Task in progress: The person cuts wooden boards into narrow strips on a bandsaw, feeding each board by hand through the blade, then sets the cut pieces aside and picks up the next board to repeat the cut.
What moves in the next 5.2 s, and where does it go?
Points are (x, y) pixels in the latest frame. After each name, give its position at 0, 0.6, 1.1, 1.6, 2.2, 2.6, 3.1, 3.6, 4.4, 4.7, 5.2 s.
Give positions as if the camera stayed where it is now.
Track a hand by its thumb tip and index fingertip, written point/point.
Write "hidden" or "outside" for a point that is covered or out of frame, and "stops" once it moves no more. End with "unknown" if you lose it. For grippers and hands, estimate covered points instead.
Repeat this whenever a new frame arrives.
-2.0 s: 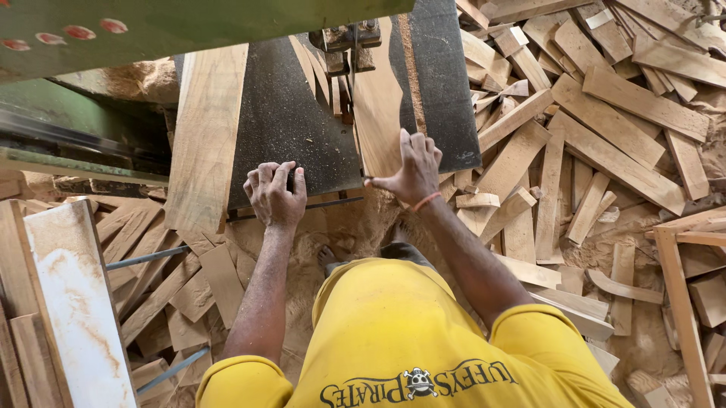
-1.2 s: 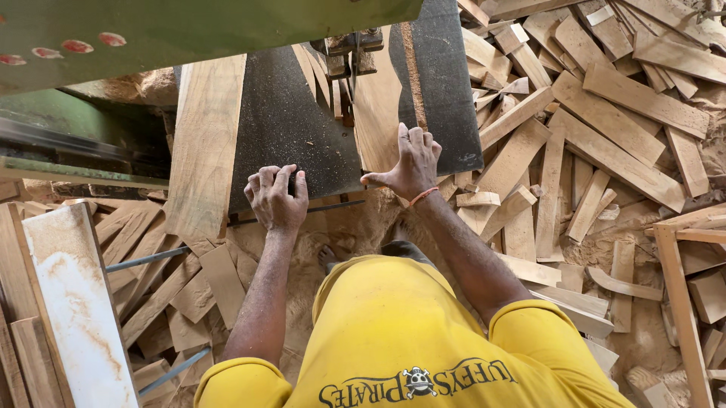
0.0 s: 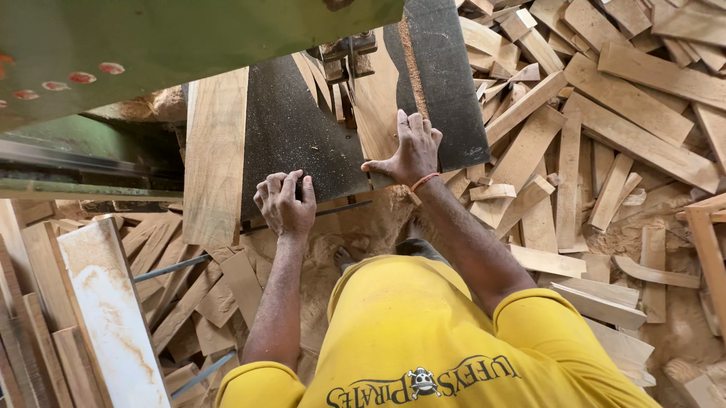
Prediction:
curved-edge wooden board: (377, 91) (374, 92) (372, 91) (370, 89) (367, 84) (375, 85) (376, 85) (376, 88) (373, 84) (373, 81) (372, 76)
right hand: (361, 173)/(404, 112) (358, 170)/(401, 108) (355, 165)/(399, 103) (352, 160)/(397, 99) (346, 153)/(392, 94) (381, 151)/(404, 113) (385, 150)/(404, 114) (386, 155)/(404, 117) (378, 143)/(399, 107) (377, 137)/(399, 102) (373, 131)/(397, 97)

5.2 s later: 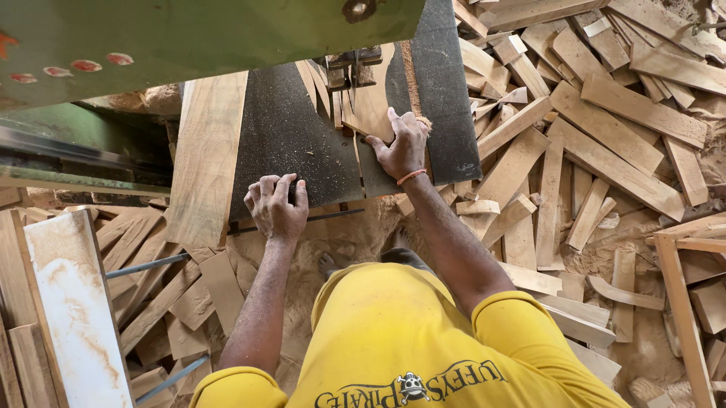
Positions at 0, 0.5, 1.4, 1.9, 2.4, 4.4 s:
curved-edge wooden board: (370, 87) (370, 87) (369, 84) (389, 63) (388, 55) hidden
right hand: (368, 140)/(392, 108) (366, 135)/(392, 102) (364, 126)/(390, 94) (402, 122)/(417, 94) (395, 114)/(413, 100) outside

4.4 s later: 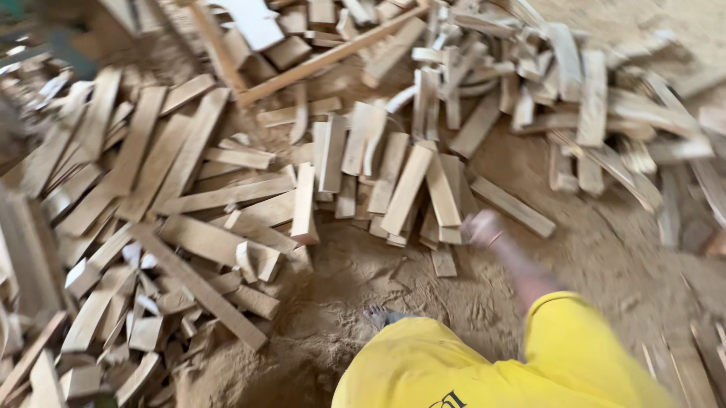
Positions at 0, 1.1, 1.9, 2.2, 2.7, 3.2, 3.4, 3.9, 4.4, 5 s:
left hand: (202, 370)/(202, 370) outside outside outside outside outside outside outside outside outside
right hand: (452, 219)/(457, 215) outside (146, 259)/(144, 251) (84, 342)/(42, 337) (132, 391)/outside (112, 379)/outside (110, 380)/outside (109, 382)/outside (108, 386)/outside (104, 386)/outside

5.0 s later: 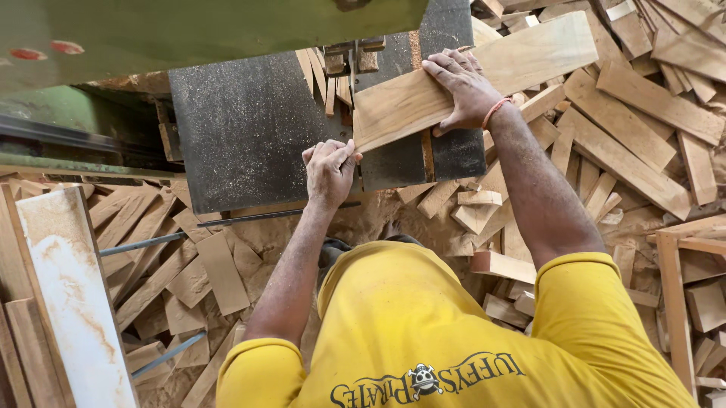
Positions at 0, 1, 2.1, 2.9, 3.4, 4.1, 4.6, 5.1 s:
wide wood-grain board: (474, 80) (473, 68) (469, 46) (478, 151) (466, 169) (398, 234) (400, 222) (401, 214)
left hand: (359, 152)/(354, 146) (355, 135)/(348, 127) (347, 112)/(340, 113) (378, 194)/(381, 185) (421, 197)/(412, 161) (368, 198)/(348, 166) (368, 184)/(349, 155) (370, 180)/(350, 152)
right hand: (438, 134)/(424, 61) (434, 121)/(422, 45) (429, 98)/(419, 22) (425, 182)/(449, 110) (562, 182)/(574, 172) (439, 319)/(445, 301) (444, 298)/(449, 280) (450, 291)/(455, 274)

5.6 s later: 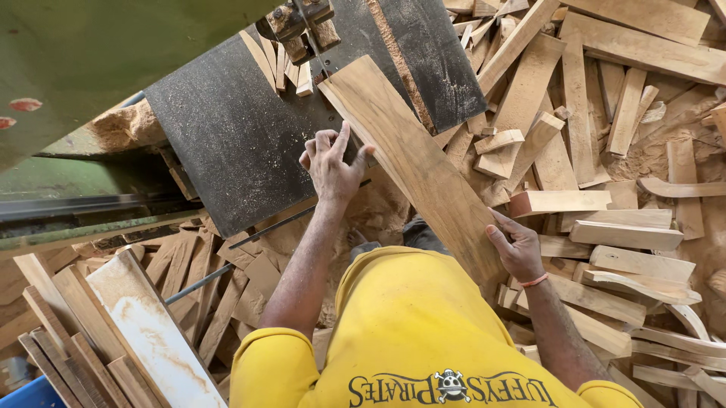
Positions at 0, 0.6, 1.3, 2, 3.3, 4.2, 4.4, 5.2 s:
wide wood-grain board: (415, 171) (415, 169) (413, 161) (408, 151) (417, 150) (411, 133) (408, 129) (401, 115)
left hand: (377, 150)/(344, 125) (387, 164)/(350, 131) (383, 156)/(346, 124) (378, 144)/(338, 116) (377, 141)/(354, 151) (368, 115)/(345, 132) (367, 112)/(343, 129) (357, 101)/(334, 121)
right hand: (489, 228)/(489, 211) (488, 224)/(490, 206) (484, 215)/(486, 196) (479, 205)/(481, 187) (477, 205)/(478, 185) (466, 184)/(467, 165) (464, 181)/(465, 161) (454, 170)/(455, 151)

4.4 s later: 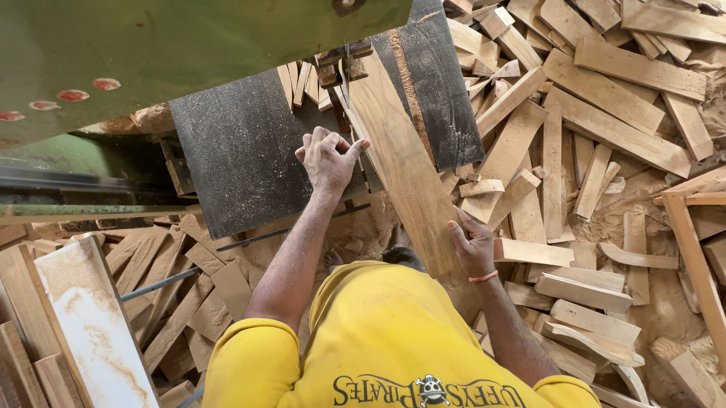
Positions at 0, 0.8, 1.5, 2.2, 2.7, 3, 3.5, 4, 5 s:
wide wood-grain board: (406, 168) (401, 154) (393, 149) (393, 153) (390, 138) (387, 133) (387, 123) (380, 112) (374, 105)
left hand: (371, 146)/(346, 156) (364, 134)/(338, 148) (382, 177)/(349, 187) (381, 177)/(347, 187) (380, 167)/(348, 181) (376, 163)/(348, 179) (374, 153)/(348, 172) (371, 161)/(351, 174) (395, 205)/(367, 179)
right hand: (450, 224)/(453, 206) (443, 212)/(445, 195) (435, 204)/(443, 188) (435, 209)/(443, 188) (431, 200)/(437, 177) (427, 195)/(435, 172) (424, 187)/(433, 164) (416, 172)/(425, 151) (399, 147)/(408, 122)

